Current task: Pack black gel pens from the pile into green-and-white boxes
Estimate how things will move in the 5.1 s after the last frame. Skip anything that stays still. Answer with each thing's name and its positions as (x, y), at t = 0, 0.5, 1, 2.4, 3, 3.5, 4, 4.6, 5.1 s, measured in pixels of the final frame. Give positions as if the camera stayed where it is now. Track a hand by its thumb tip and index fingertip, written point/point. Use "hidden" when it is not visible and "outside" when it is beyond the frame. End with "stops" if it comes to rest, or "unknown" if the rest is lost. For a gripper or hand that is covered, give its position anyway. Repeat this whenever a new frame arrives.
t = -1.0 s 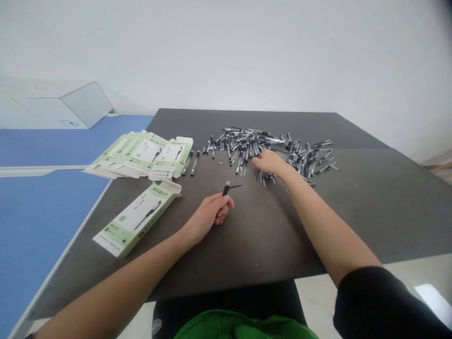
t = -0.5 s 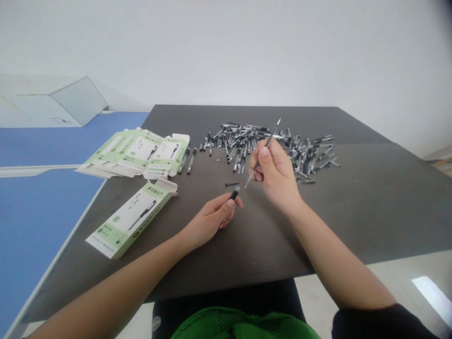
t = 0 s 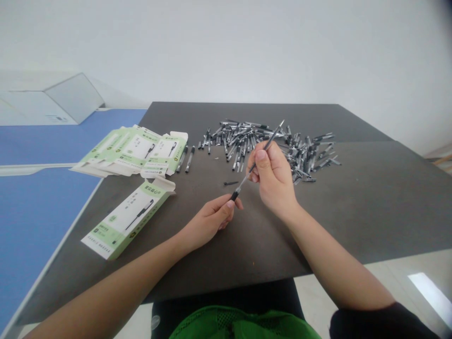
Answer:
clear gel pen with black grip: (230, 202) (230, 201) (230, 201) (228, 198) (231, 203) (232, 203) (232, 205) (223, 205) (221, 216)
small silver pen tip: hidden hidden hidden hidden (249, 179) (247, 179) (243, 192) (236, 190) hidden
left hand: (237, 200)/(242, 210) (236, 200)/(241, 211) (237, 201)/(242, 212) (232, 197)/(236, 209) (237, 203)/(240, 215) (237, 203)/(240, 215) (237, 204)/(239, 216) (235, 207)/(232, 202) (229, 200)/(235, 222)
right hand: (258, 148)/(256, 162) (260, 146)/(258, 161) (255, 152)/(253, 164) (247, 168)/(247, 170) (244, 179)/(248, 174) (247, 180)/(244, 182) (238, 194)/(242, 197) (230, 197)/(236, 194) (227, 191)/(234, 194)

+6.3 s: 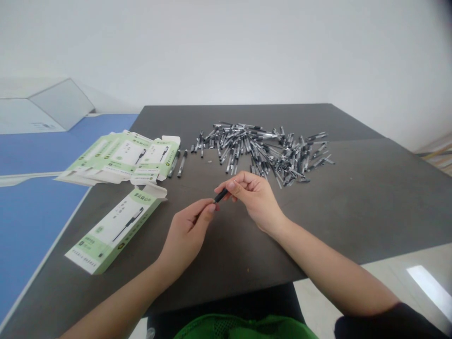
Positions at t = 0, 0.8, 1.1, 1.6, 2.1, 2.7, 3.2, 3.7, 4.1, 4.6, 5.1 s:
open green-and-white pen box: (116, 229) (116, 229) (116, 229) (116, 229) (116, 229) (116, 229) (116, 229) (116, 229) (125, 219) (132, 224) (127, 229)
clear gel pen with black grip: (214, 202) (215, 203) (213, 200) (207, 194) (211, 198) (218, 202) (214, 203) (214, 211) (210, 176) (151, 178) (98, 226)
clear pen cap with black clip: hidden hidden hidden (256, 151) (252, 150) (241, 175) (235, 187) (236, 196) (237, 164) (183, 156) (123, 210)
left hand: (218, 207)/(219, 212) (216, 200)/(220, 215) (213, 204)/(216, 212) (207, 197)/(212, 208) (212, 200)/(217, 214) (217, 203)/(222, 216) (215, 205)/(220, 217) (197, 206)/(207, 198) (146, 220)/(124, 208) (152, 234)/(121, 207) (147, 244)/(112, 208)
right hand: (223, 180)/(228, 191) (223, 179)/(227, 188) (223, 179)/(226, 187) (256, 154)/(257, 155) (254, 151)/(249, 153) (241, 176)/(241, 167) (231, 192)/(235, 182) (236, 198)/(241, 190) (238, 165)/(242, 156) (193, 160)/(179, 152) (144, 203)/(96, 209)

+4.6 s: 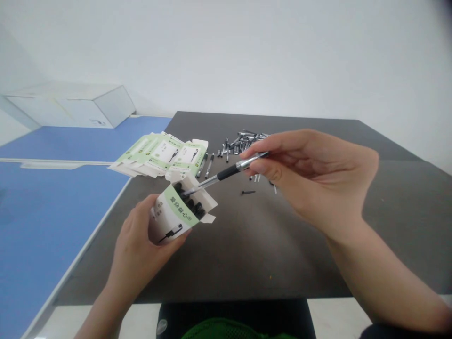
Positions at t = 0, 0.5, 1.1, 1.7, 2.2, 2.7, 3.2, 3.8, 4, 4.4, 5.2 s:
open green-and-white pen box: (172, 214) (172, 217) (172, 224) (162, 211) (164, 210) (153, 219) stops
clear gel pen with black grip: (222, 175) (187, 207) hidden hidden hidden hidden hidden hidden hidden hidden hidden
clear pen cap with black clip: (251, 160) (203, 198) hidden hidden hidden hidden hidden hidden hidden hidden hidden
clear gel pen with black grip: hidden hidden hidden hidden hidden (265, 168) (241, 184) (243, 179) (236, 192) (236, 195) (238, 196)
clear pen barrel with black grip: hidden hidden hidden hidden hidden (264, 166) (232, 178) (220, 180) (221, 179) (234, 192) (232, 193)
small silver pen tip: hidden hidden hidden hidden hidden (270, 198) (270, 198) (270, 198) (270, 198) (270, 198) (270, 184)
left hand: (184, 226)/(163, 198) (183, 233)/(162, 197) (181, 235)/(161, 200) (170, 217)/(161, 197) (172, 214)/(162, 196) (214, 199)/(215, 188) (249, 185)/(251, 189) (240, 175)/(242, 178) (242, 176)/(241, 188) (247, 192)/(238, 209) (247, 195)/(244, 206)
right hand: (254, 163)/(255, 156) (217, 194)/(188, 193) (221, 190)/(198, 205) (277, 176)/(263, 175) (254, 176)/(258, 170) (266, 176)/(277, 190) (249, 192)/(253, 207) (252, 194)/(245, 204) (246, 200)/(240, 211) (283, 188)/(275, 186) (272, 181)/(266, 185)

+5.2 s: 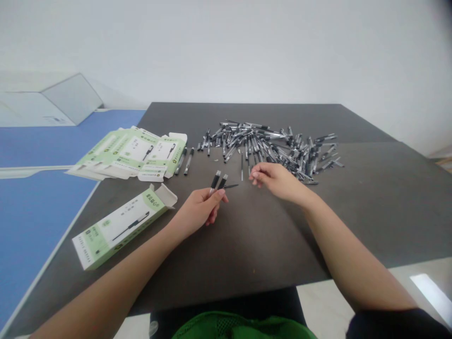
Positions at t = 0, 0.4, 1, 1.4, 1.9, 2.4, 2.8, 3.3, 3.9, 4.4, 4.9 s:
thin ink refill: (242, 167) (243, 166) (250, 163) (269, 132) (261, 140) (226, 159) (226, 161) hidden hidden hidden hidden
small silver pen tip: (251, 176) hidden hidden hidden hidden hidden (256, 156) (252, 159) (245, 166) (236, 175) (236, 180)
left hand: (226, 190)/(225, 203) (221, 187)/(224, 196) (220, 185)/(216, 196) (225, 189)/(221, 201) (225, 190)/(220, 202) (218, 184)/(215, 195) (218, 184)/(214, 197) (221, 187)/(218, 200) (225, 190)/(221, 204) stops
right hand: (254, 173)/(249, 178) (238, 169)/(244, 164) (248, 172)/(251, 178) (255, 137)/(257, 152) (244, 152)/(245, 163) (251, 166)/(237, 159) (250, 159)/(247, 150) (248, 161)/(249, 156) (244, 165)/(246, 159) (236, 174)/(236, 169) (231, 180)/(240, 178)

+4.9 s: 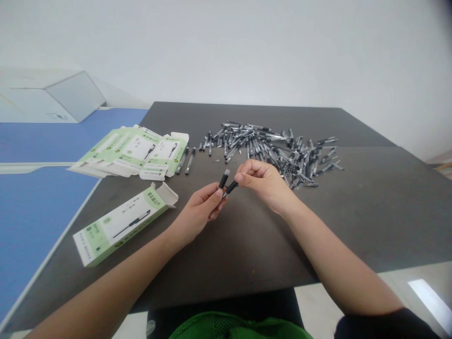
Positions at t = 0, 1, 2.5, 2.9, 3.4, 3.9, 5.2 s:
clear gel pen with black grip: (225, 195) (226, 194) (225, 192) (217, 189) (219, 185) (237, 209) (240, 214)
clear pen barrel with black grip: (220, 188) (221, 189) (220, 188) (215, 187) (212, 183) (232, 204) (233, 210)
small silver pen tip: (239, 180) (243, 176) hidden hidden (229, 168) (259, 199) hidden
clear pen cap with black clip: hidden hidden hidden hidden (297, 187) (291, 196) (268, 206)
left hand: (229, 189)/(223, 203) (230, 189)/(224, 203) (226, 190)/(227, 201) (218, 192)/(220, 196) (217, 186)/(216, 197) (239, 209)/(237, 217) (242, 216)/(237, 225)
right hand: (233, 180)/(242, 178) (232, 180)/(241, 181) (232, 174)/(240, 178) (231, 169)/(235, 175) (303, 188)/(294, 186) (295, 196)/(286, 195) (268, 206)/(265, 206)

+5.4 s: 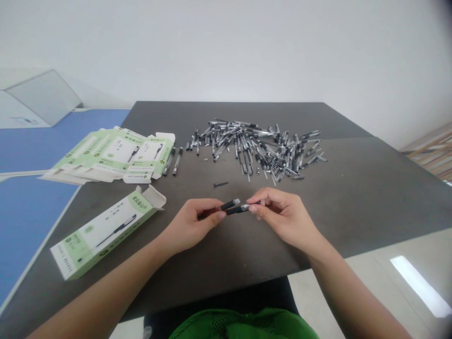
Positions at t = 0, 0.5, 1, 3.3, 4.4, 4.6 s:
open green-and-white pen box: (105, 233) (105, 233) (128, 225) stops
clear gel pen with black grip: (225, 213) (218, 202) (175, 178) hidden hidden hidden
clear pen barrel with black grip: (220, 208) (133, 188) (116, 225) hidden (201, 189) (202, 191)
clear pen cap with black clip: (252, 205) (250, 195) (203, 164) hidden hidden hidden
left hand: (228, 214)/(223, 225) (152, 187)/(147, 193) (134, 232)/(118, 210) unknown
right hand: (248, 207)/(247, 207) (245, 198)/(245, 199) (202, 165)/(199, 166) (290, 169)/(287, 171) (241, 162)/(244, 161) (242, 167)/(243, 164)

